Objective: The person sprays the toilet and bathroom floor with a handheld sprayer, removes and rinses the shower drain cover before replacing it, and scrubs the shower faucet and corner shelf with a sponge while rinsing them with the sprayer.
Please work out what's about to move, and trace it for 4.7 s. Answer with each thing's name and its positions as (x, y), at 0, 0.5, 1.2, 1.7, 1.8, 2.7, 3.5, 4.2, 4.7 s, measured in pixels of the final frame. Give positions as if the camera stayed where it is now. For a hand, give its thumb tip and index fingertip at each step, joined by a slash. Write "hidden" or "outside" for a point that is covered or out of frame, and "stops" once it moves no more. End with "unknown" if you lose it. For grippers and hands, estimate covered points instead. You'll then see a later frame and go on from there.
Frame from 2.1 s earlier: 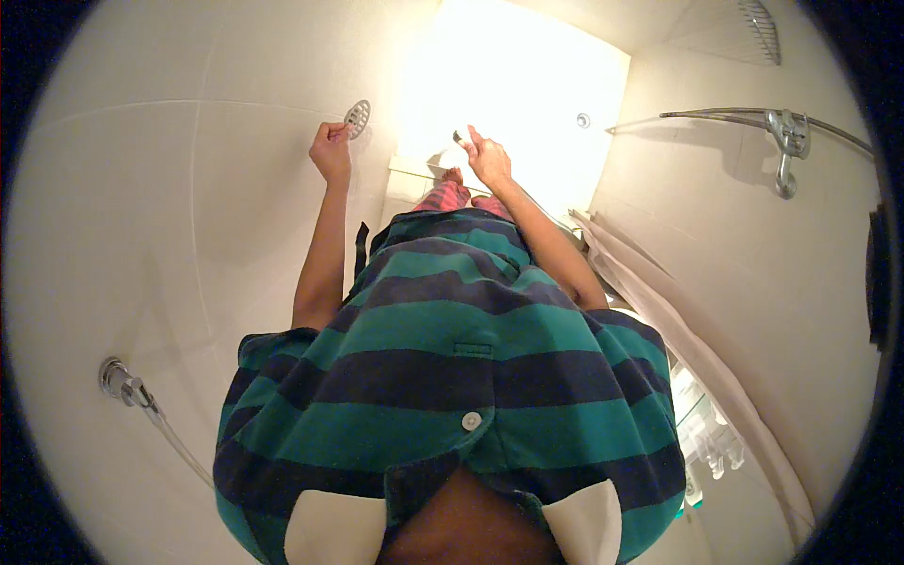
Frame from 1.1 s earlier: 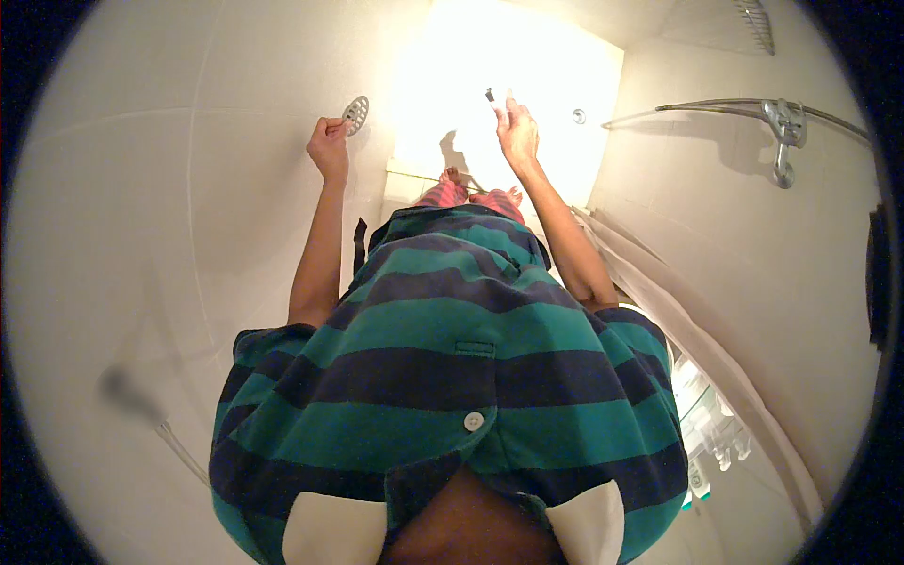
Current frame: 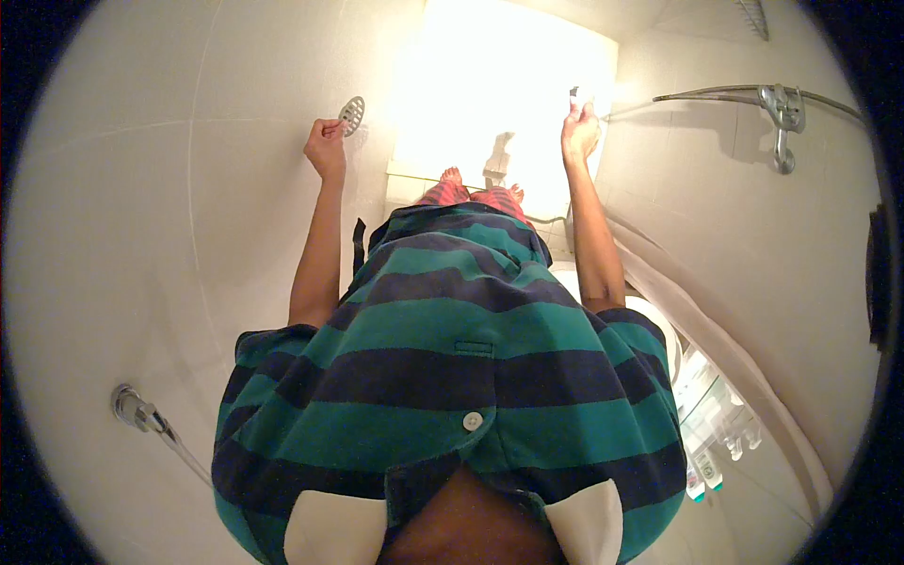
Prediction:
white handheld bidet sprayer: (579, 95) (444, 143) (457, 154) (437, 140) (429, 137) (534, 57) (598, 64) (681, 147) (646, 295)
round metal drain cover: (350, 116) (354, 117) (354, 114) (354, 114) (355, 114) (369, 86) outside (639, 79) (571, 84)
left hand: (345, 122)/(336, 124) (348, 123)/(340, 125) (348, 120)/(340, 121) (349, 120)/(340, 121) (348, 121)/(339, 122) (360, 92)/(355, 96) outside (632, 64)/(635, 65) (576, 76)/(574, 73)
right hand: (571, 107)/(585, 101) (454, 149)/(452, 134) (460, 157)/(467, 145) (443, 145)/(444, 126) (438, 144)/(434, 124) (537, 66)/(537, 55) (595, 70)/(595, 68) (687, 162)/(681, 154) (649, 303)/(646, 294)

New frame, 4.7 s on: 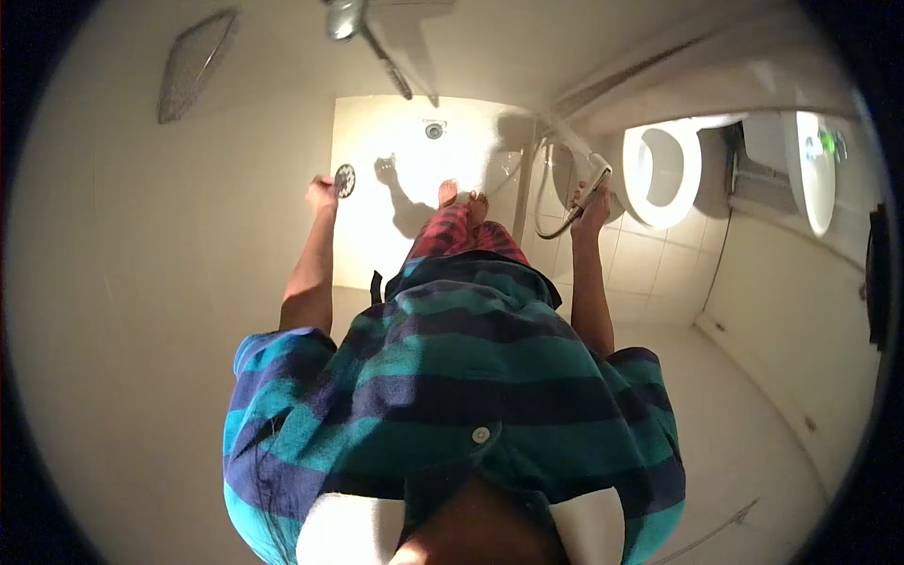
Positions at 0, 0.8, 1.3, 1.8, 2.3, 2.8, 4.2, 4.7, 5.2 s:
white handheld bidet sprayer: (596, 178) (558, 371) (560, 327) (557, 313) (580, 311) (607, 310) (507, 224) (610, 231) (612, 228)
round metal drain cover: (345, 181) (330, 170) (329, 169) (365, 191) (364, 195) (380, 197) (421, 157) (415, 125) (415, 125)
left hand: (336, 174)/(333, 176) (336, 178)/(336, 170) (333, 175)/(332, 167) (384, 206)/(386, 199) (381, 217)/(386, 211) (405, 214)/(406, 206) (423, 164)/(416, 164) (339, 282)/(339, 282) (332, 330)/(332, 327)
right hand: (607, 181)/(597, 174) (563, 353)/(557, 359) (568, 336)/(566, 323) (567, 315)/(560, 308) (587, 321)/(581, 307) (618, 317)/(612, 306) (516, 240)/(518, 221) (617, 233)/(609, 228) (615, 232)/(624, 223)

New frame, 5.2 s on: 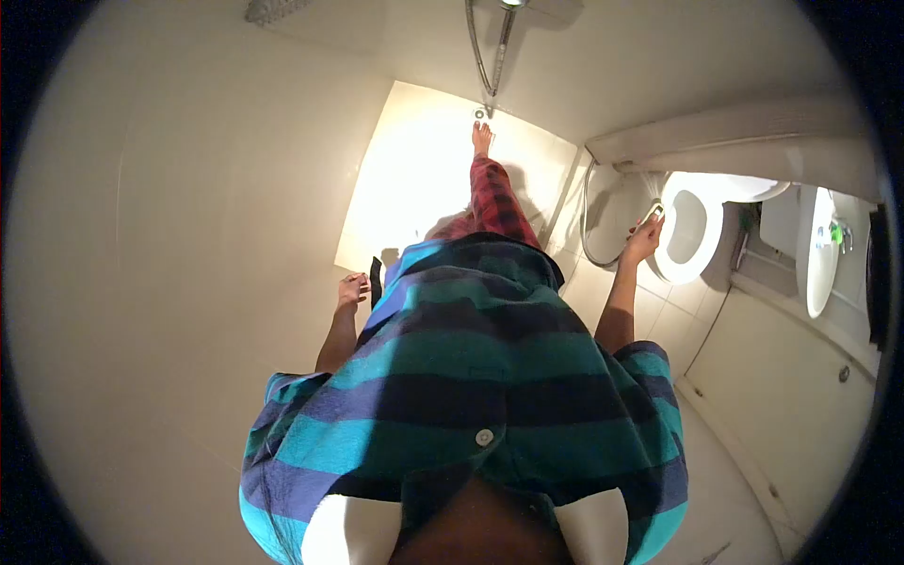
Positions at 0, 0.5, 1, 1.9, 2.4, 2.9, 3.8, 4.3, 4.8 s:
white handheld bidet sprayer: (651, 215) (643, 211) (613, 299) (596, 327) (597, 321) (610, 258) (594, 72) (558, 36) (551, 14)
round metal drain cover: (480, 114) (480, 114) (480, 114) (493, 138) stops
left hand: (364, 274)/(365, 274) (389, 258)/(386, 254) (486, 174)/(477, 158) (484, 149)/(481, 141) (493, 152)/(495, 140) (500, 149)/(503, 141) outside outside outside
right hand: (655, 216)/(663, 214) (647, 216)/(652, 209) (622, 305)/(613, 301) (606, 328)/(598, 327) (607, 322)/(596, 321) (608, 260)/(605, 261) (600, 96)/(592, 71) (583, 54)/(575, 26) (576, 44)/(568, 24)

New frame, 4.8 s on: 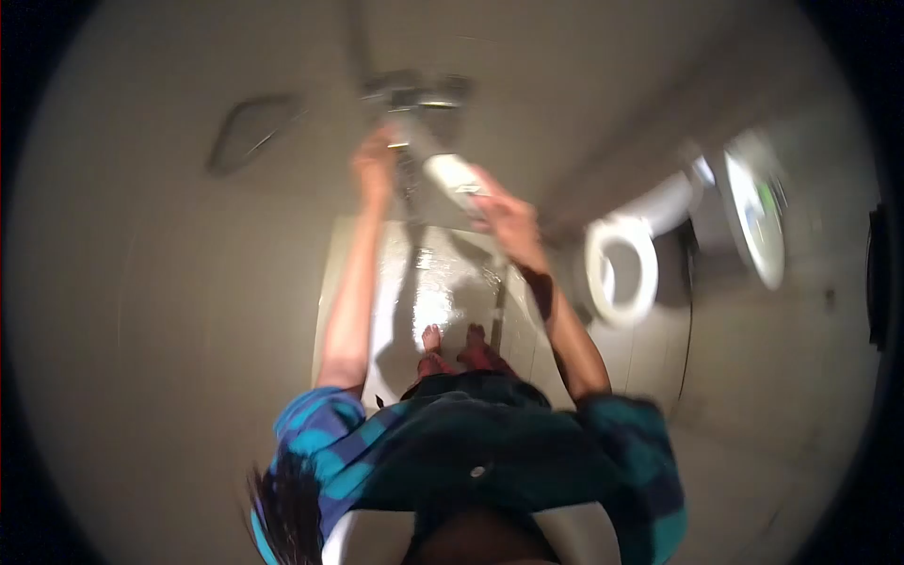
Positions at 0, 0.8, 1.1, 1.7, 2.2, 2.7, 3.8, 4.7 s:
white handheld bidet sprayer: (458, 181) (694, 327) (746, 336) (742, 315) (765, 306) (672, 372) (561, 219) (575, 182)
green cleaning cloth: hidden (759, 248) (759, 248) (747, 239) (756, 250) (571, 267) (359, 126) (392, 138)
left hand: (388, 141)/(388, 128) (669, 280)/(666, 277) (754, 294)/(752, 293) (750, 264)/(747, 244) (758, 229)/(755, 236) (595, 243)/(591, 248) (431, 99)/(426, 83) (392, 105)/(387, 81)
right hand: (478, 203)/(471, 183) (696, 333)/(693, 325) (749, 342)/(744, 336) (747, 325)/(737, 321) (767, 316)/(762, 311) (677, 378)/(686, 355) (584, 237)/(569, 203) (598, 201)/(584, 174)

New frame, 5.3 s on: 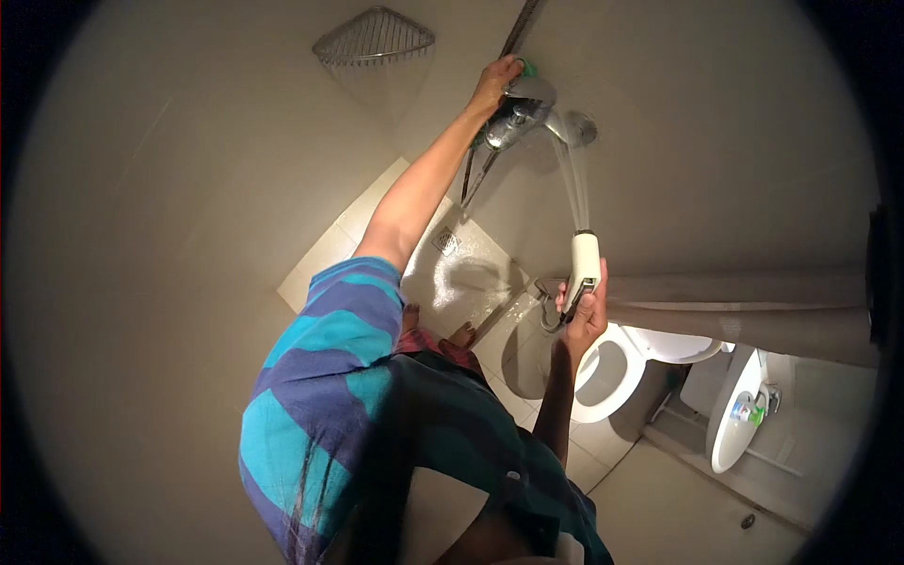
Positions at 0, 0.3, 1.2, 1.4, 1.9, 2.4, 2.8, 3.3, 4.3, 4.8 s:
white handheld bidet sprayer: (585, 263) (569, 249) (593, 253) (616, 265) (622, 262) (626, 262) (624, 267) (558, 253) (614, 228) (492, 167)
green cleaning cloth: (524, 69) (486, 126) (508, 136) (533, 131) (555, 124) (547, 154) (528, 166) (488, 112) (485, 74) (442, 87)
left hand: (519, 75)/(523, 72) (520, 138)/(522, 123) (546, 164)/(563, 160) (569, 142)/(577, 127) (575, 165)/(588, 159) (577, 144)/(577, 133) (527, 152)/(520, 153) (506, 124)/(493, 107) (547, 89)/(543, 82) (438, 31)/(437, 39)
right hand: (592, 291)/(599, 262) (578, 279)/(582, 250) (604, 276)/(606, 248) (625, 286)/(626, 256) (634, 284)/(633, 258) (638, 284)/(635, 256) (633, 290)/(632, 261) (577, 276)/(570, 246) (635, 259)/(626, 219) (515, 186)/(509, 157)

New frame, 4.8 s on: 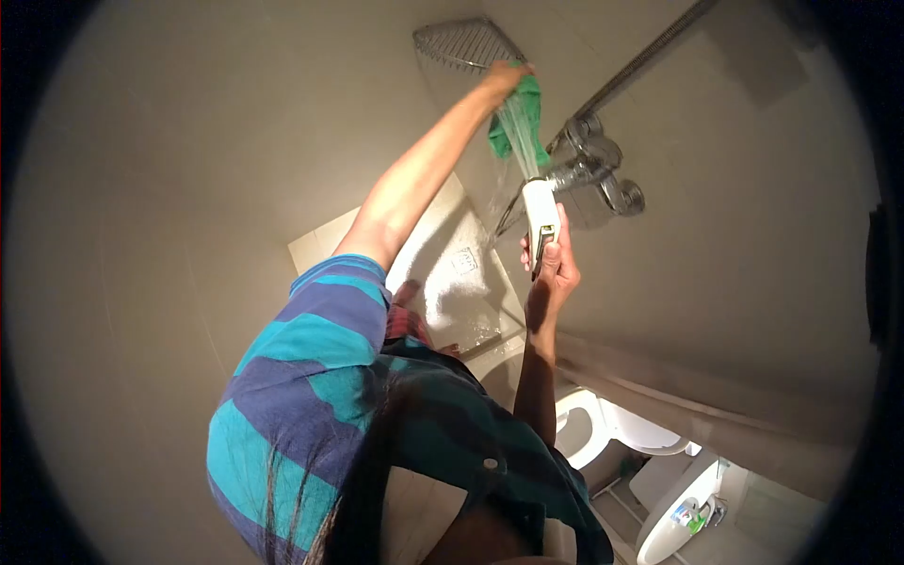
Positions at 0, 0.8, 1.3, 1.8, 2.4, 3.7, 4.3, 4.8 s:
white handheld bidet sprayer: (541, 215) (534, 182) (546, 189) (539, 176) (533, 177) (531, 178) (531, 192) (533, 180)
green cleaning cloth: (518, 120) (485, 62) (505, 57) (506, 70) (488, 68) (495, 76) (478, 51) (489, 36)
left hand: (534, 66)/(530, 73) (483, 63)/(493, 56) (504, 63)/(508, 56) (515, 77)/(513, 69) (529, 79)/(517, 69) (515, 76)/(524, 77) (493, 35)/(500, 28) (487, 44)/(493, 37)
right hand: (555, 240)/(559, 211) (548, 192)/(548, 189) (562, 202)/(558, 194) (554, 185)/(549, 178) (548, 186)/(545, 180) (546, 189)/(542, 184) (542, 201)/(543, 198) (551, 193)/(544, 185)

